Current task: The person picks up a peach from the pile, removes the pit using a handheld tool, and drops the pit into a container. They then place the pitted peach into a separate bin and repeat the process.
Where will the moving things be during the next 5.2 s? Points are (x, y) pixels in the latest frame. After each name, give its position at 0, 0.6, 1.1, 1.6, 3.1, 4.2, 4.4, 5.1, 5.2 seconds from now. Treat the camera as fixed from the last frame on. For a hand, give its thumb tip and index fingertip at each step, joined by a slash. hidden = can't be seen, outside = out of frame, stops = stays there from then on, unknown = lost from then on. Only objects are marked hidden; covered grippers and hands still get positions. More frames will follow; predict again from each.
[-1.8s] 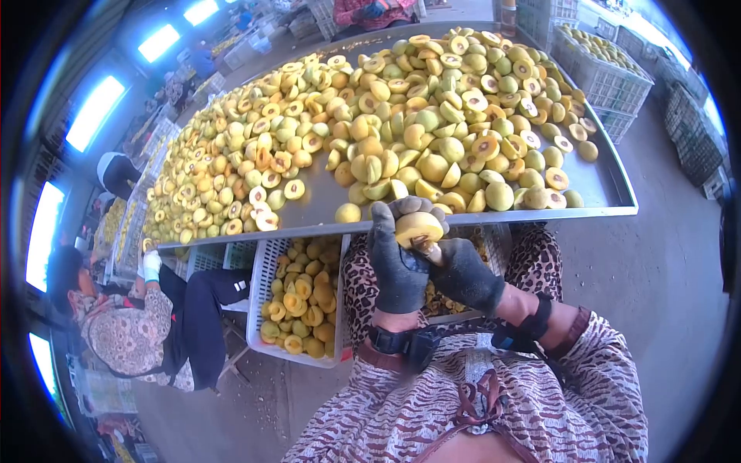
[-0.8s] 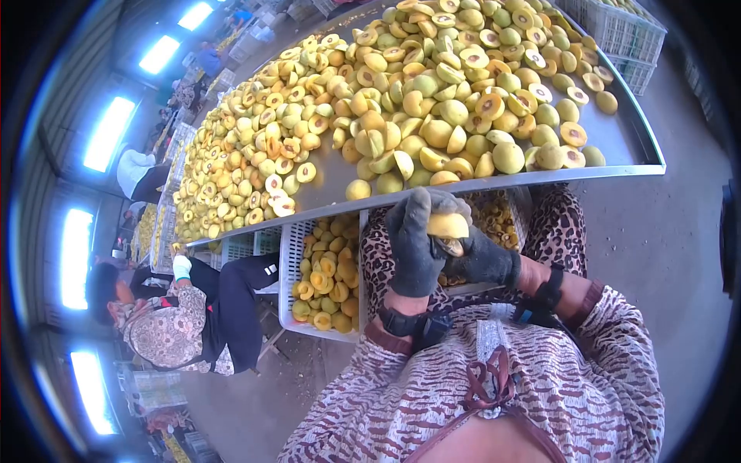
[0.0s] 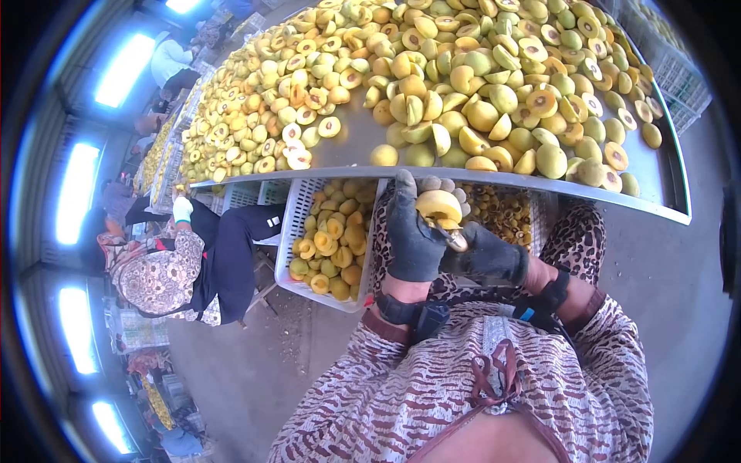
pitting tool: (455, 240) (500, 206) (515, 229) (508, 211) (534, 208) (515, 219) (514, 226) (501, 237) (515, 249)
yellow peach half: (383, 155) (383, 155) (383, 155) (391, 132) (539, 184) (527, 203) (535, 219) hidden hidden
left hand: (396, 178)/(431, 187) (324, 174)/(323, 170) (374, 143)/(375, 138) (397, 142)/(384, 122) (511, 175)/(527, 157) (502, 179)/(528, 188) (518, 177)/(535, 199) (386, 126)/(371, 100) (418, 123)/(415, 95)
right hand: (447, 272)/(443, 266) (504, 218)/(509, 219) (508, 233)/(517, 233) (498, 225)/(501, 229) (516, 225)/(514, 217) (495, 221)/(494, 216) (488, 235)/(482, 211) (491, 250)/(500, 247) (502, 258)/(509, 259)

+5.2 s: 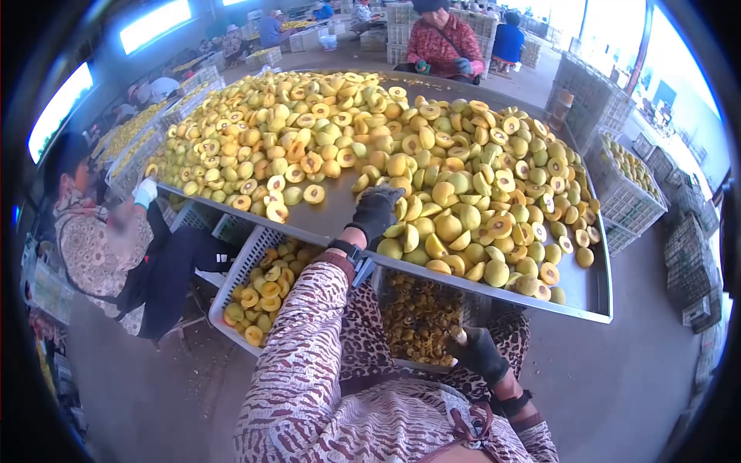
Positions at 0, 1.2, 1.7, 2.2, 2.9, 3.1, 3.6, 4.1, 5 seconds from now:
pitting tool: (459, 336) (450, 280) (438, 301) (441, 325) (459, 304) (448, 313) (430, 309) (430, 299) (446, 315)
yellow peach half: (397, 205) (447, 263) (443, 279) (456, 303) hidden hidden hidden hidden hidden
yellow peach half: hidden (392, 225) (392, 225) (392, 225) (372, 218) (369, 217) (411, 278) (424, 286) (461, 298)
left hand: (396, 218)/(402, 194) (428, 247)/(448, 237) (431, 255)/(442, 264) (438, 266)/(453, 288) (376, 227)/(371, 209) (361, 210)/(371, 211) (387, 251)/(415, 257) (408, 255)/(428, 264) (451, 292)/(459, 282)
right hand: (447, 342)/(452, 344) (438, 291)/(438, 285) (422, 304)/(418, 302) (426, 346)/(415, 320) (435, 335)/(430, 330) (446, 324)/(444, 319) (422, 323)/(422, 323) (425, 311)/(430, 312) (430, 321)/(431, 309)

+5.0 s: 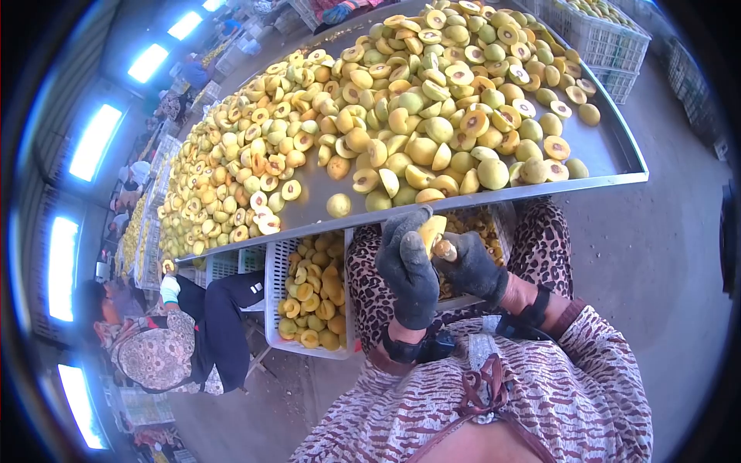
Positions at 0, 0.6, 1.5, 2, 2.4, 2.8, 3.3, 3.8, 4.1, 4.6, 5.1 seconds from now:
pitting tool: (445, 249) (461, 217) (444, 237) (452, 248) (457, 255) (445, 243) (468, 243) (470, 222) (471, 217) (478, 250) (451, 255)
yellow peach half: (431, 234) (436, 220) (430, 221) (435, 253) hidden hidden hidden hidden hidden hidden hidden
yellow-green peach half: (338, 205) (338, 205) (338, 205) (338, 205) (338, 205) (347, 197) (348, 194) (471, 205) (474, 205) (484, 233) hidden
left hand: (413, 234)/(428, 214) (411, 212)/(434, 199) (420, 215)/(432, 202) (392, 215)/(431, 236) (320, 216)/(307, 211) (351, 195)/(340, 186) (352, 195)/(342, 184) (441, 210)/(457, 179) (444, 202)/(461, 182) (450, 199)/(479, 221) (355, 207)/(341, 184)
right hand: (430, 263)/(425, 250) (442, 226)/(449, 218) (433, 253)/(432, 242) (440, 290)/(424, 270) (456, 268)/(462, 264) (443, 265)/(447, 263) (459, 261)/(460, 261) (458, 246)/(457, 245) (460, 237)/(460, 238) (460, 259)/(453, 242) (455, 270)/(457, 269)

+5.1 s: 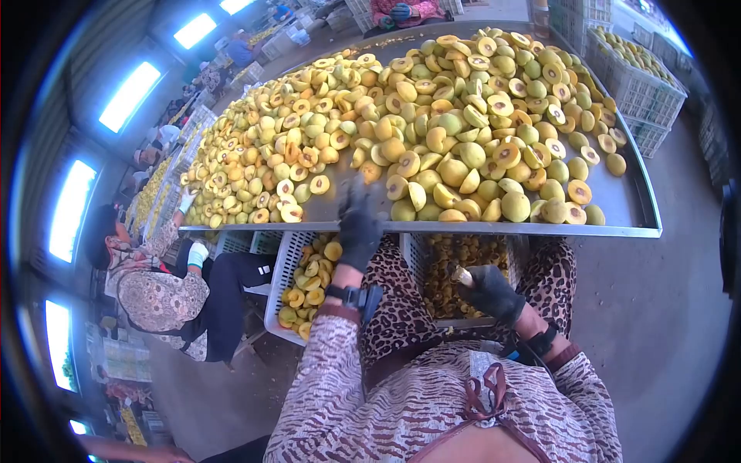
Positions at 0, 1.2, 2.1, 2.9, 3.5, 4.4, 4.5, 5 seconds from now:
pitting tool: (462, 275) (467, 260) (475, 250) (468, 240) (473, 241) (478, 237) (484, 230) (469, 250)
yellow peach half: (417, 194) (469, 237) hidden hidden hidden hidden hidden hidden
yellow peach half: hidden hidden (409, 172) (456, 221) (461, 219) (468, 220) (469, 213) (451, 237)
left hand: (380, 212)/(372, 189) (450, 210)/(472, 225) (418, 172)/(403, 159) (435, 203)/(452, 203) (448, 209)/(452, 205) (439, 203)/(464, 197) (450, 206)/(468, 189) (422, 218)/(458, 208)
right hand: (463, 290)/(466, 290) (448, 276)/(442, 264) (461, 263)/(464, 264) (452, 247)/(451, 241) (450, 251)/(451, 239) (458, 250)/(459, 244) (465, 248)/(462, 243) (468, 266)/(474, 262)

